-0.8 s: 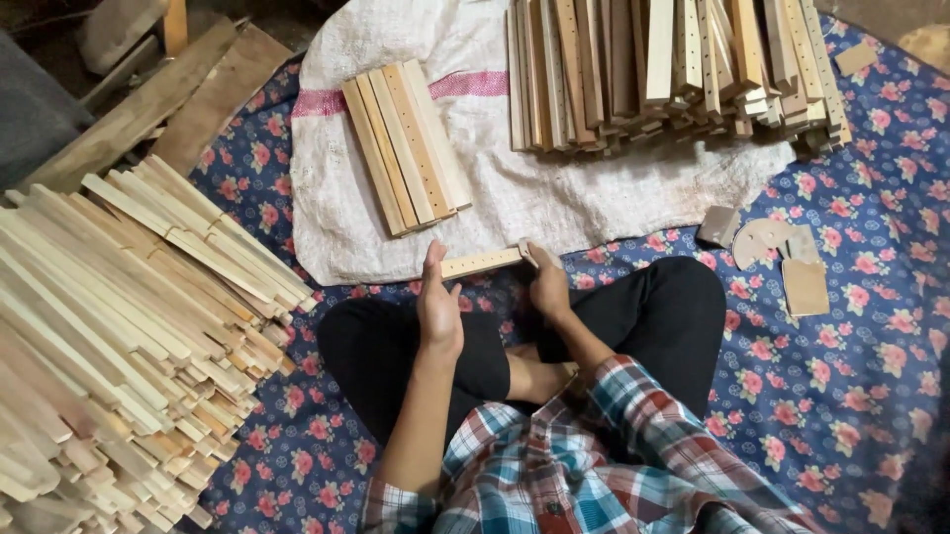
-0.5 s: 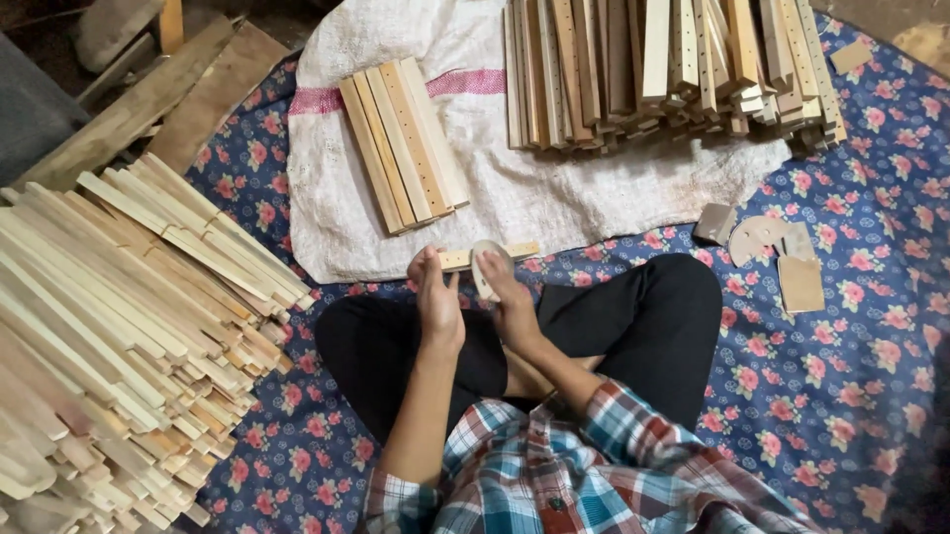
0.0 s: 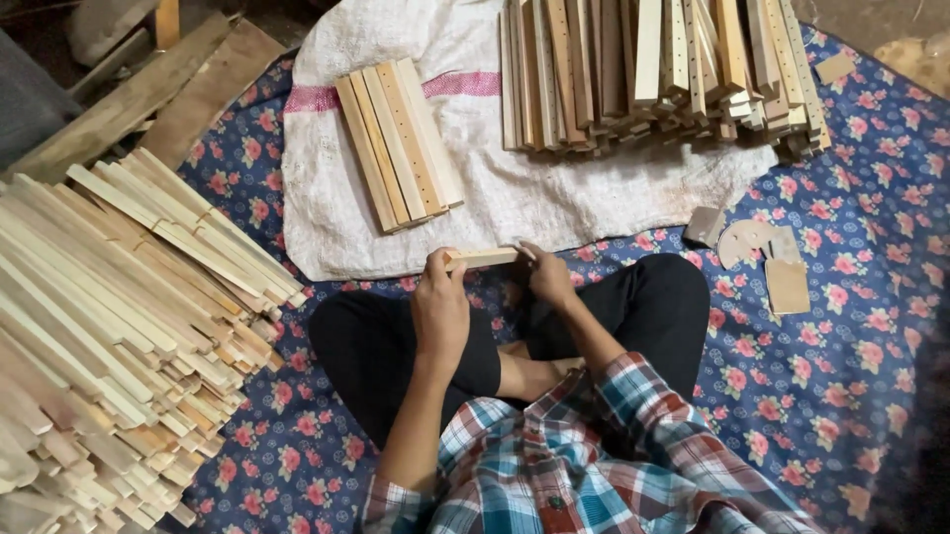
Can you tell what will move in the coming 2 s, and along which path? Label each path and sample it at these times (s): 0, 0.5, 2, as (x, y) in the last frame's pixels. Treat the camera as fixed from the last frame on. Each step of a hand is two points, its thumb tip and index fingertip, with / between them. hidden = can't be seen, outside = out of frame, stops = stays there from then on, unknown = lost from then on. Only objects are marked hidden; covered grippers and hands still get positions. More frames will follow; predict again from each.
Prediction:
small piece of sandpaper: (522, 251) (466, 266) (516, 247)
right hand: (528, 265)/(517, 243) (474, 290)/(456, 243) (531, 271)/(513, 239)

